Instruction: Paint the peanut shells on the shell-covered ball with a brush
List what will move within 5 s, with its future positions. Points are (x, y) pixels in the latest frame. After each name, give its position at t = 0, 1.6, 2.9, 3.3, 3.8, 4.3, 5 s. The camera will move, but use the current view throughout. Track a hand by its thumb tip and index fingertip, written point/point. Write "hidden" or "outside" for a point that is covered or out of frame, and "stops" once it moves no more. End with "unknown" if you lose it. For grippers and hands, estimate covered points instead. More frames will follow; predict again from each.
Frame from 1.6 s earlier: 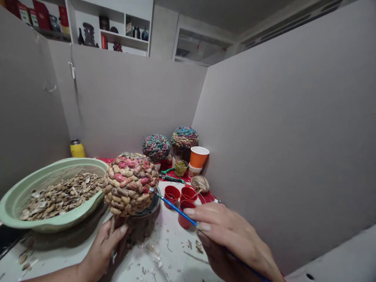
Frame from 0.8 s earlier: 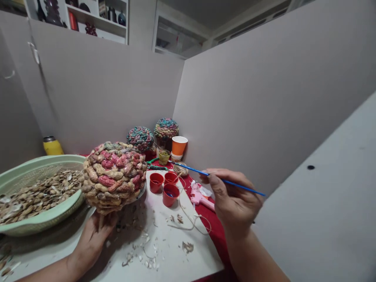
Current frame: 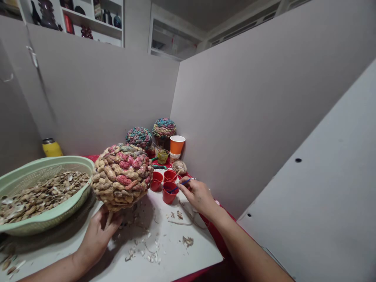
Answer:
thin blue paintbrush: (183, 185) hidden (185, 177) (181, 185) (180, 187) (188, 188) (180, 191)
left hand: (123, 216)/(120, 209) (124, 215)/(122, 204) (124, 214)/(123, 203) (124, 212)/(122, 201) (124, 214)/(122, 205) (123, 212)/(122, 203) (125, 214)/(120, 201)

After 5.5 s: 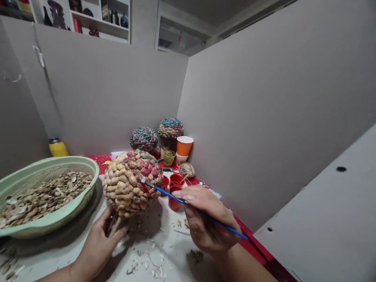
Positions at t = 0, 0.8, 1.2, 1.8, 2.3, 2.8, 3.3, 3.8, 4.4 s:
thin blue paintbrush: (193, 207) (188, 211) (187, 214) (226, 183) (191, 192) (189, 192) (200, 189) (202, 174) (181, 177)
right hand: (183, 208)/(186, 199) (183, 214)/(178, 206) (182, 213)/(176, 206) (219, 182)/(219, 183) (190, 189)/(189, 194) (185, 191)/(187, 197) (203, 183)/(204, 187) (212, 168)/(209, 174) (178, 176)/(178, 177)

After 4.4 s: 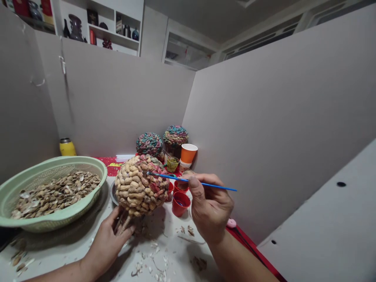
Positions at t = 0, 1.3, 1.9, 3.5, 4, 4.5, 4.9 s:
peanut-shell-covered ball with pink patches and stick legs: (142, 186) (140, 183) (137, 180) (137, 181) (133, 177) (142, 179) (136, 181)
thin blue paintbrush: (191, 181) (192, 208) (193, 206) (183, 210) (193, 212) (211, 214) (222, 214)
left hand: (134, 222)/(131, 203) (133, 220)/(131, 204) (133, 216)/(130, 204) (135, 218)/(130, 208) (131, 215)/(129, 214) (139, 222)/(132, 233) (142, 225)/(137, 227)
right hand: (188, 179)/(188, 181) (187, 207)/(188, 208) (189, 209)/(190, 205) (184, 215)/(180, 210) (192, 216)/(190, 213) (208, 216)/(209, 213) (218, 216)/(218, 212)

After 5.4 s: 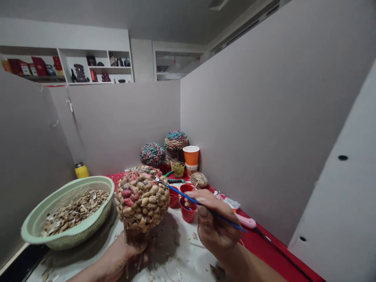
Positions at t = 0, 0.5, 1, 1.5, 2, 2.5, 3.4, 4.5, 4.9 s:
peanut-shell-covered ball with pink patches and stick legs: (142, 197) (143, 194) (141, 194) (132, 190) (134, 193) (137, 195) stops
thin blue paintbrush: (199, 204) (200, 203) (197, 201) (194, 205) (188, 208) (181, 208) (196, 193) (193, 192) (200, 195)
left hand: (151, 242)/(150, 240) (147, 234)/(144, 234) (148, 235)/(147, 236) (139, 223)/(140, 224) (146, 226)/(141, 231) (147, 227)/(142, 237) (146, 230)/(139, 242) (147, 231)/(140, 245) (145, 230)/(136, 244)
right hand: (199, 208)/(199, 203) (199, 207)/(199, 202) (195, 204)/(194, 199) (191, 208)/(189, 203) (188, 211)/(180, 207) (181, 213)/(174, 209) (194, 190)/(190, 191) (195, 190)/(190, 193) (201, 194)/(195, 195)

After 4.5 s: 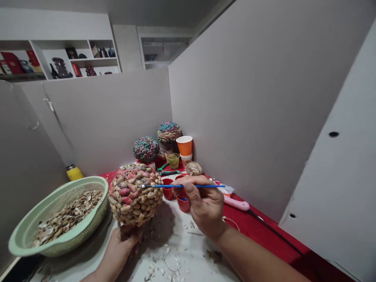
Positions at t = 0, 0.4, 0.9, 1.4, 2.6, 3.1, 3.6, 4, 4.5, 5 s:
thin blue paintbrush: (183, 186) (190, 188) (191, 199) (192, 200) (192, 191) (191, 192) (201, 187) (187, 180) (164, 169) (167, 170)
right hand: (186, 184)/(181, 187) (192, 188)/(186, 188) (186, 201)/(181, 199) (185, 201)/(181, 200) (190, 188)/(189, 191) (188, 192)/(187, 195) (198, 181)/(202, 184) unknown

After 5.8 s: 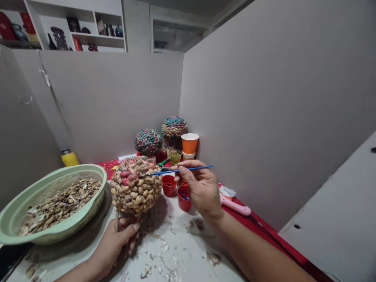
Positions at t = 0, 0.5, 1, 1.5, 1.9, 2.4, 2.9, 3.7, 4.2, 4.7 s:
thin blue paintbrush: (179, 171) (178, 167) (179, 167) (177, 171) (177, 171) (177, 169) (181, 167) (196, 161) (193, 175) (183, 184)
left hand: (141, 222)/(136, 235) (140, 220)/(136, 232) (142, 221)/(137, 232) (141, 220)/(137, 232) (141, 222)/(136, 232) (140, 221)/(135, 234) (141, 222)/(136, 234) (138, 221)/(134, 230) (139, 220)/(136, 226) (139, 220)/(135, 227)
right hand: (180, 167)/(180, 167) (180, 164)/(179, 166) (181, 164)/(180, 166) (178, 167)/(177, 169) (178, 168)/(177, 170) (178, 166)/(178, 169) (183, 166)/(181, 166) (199, 155)/(196, 160) (188, 167)/(190, 172) (180, 181)/(186, 187)

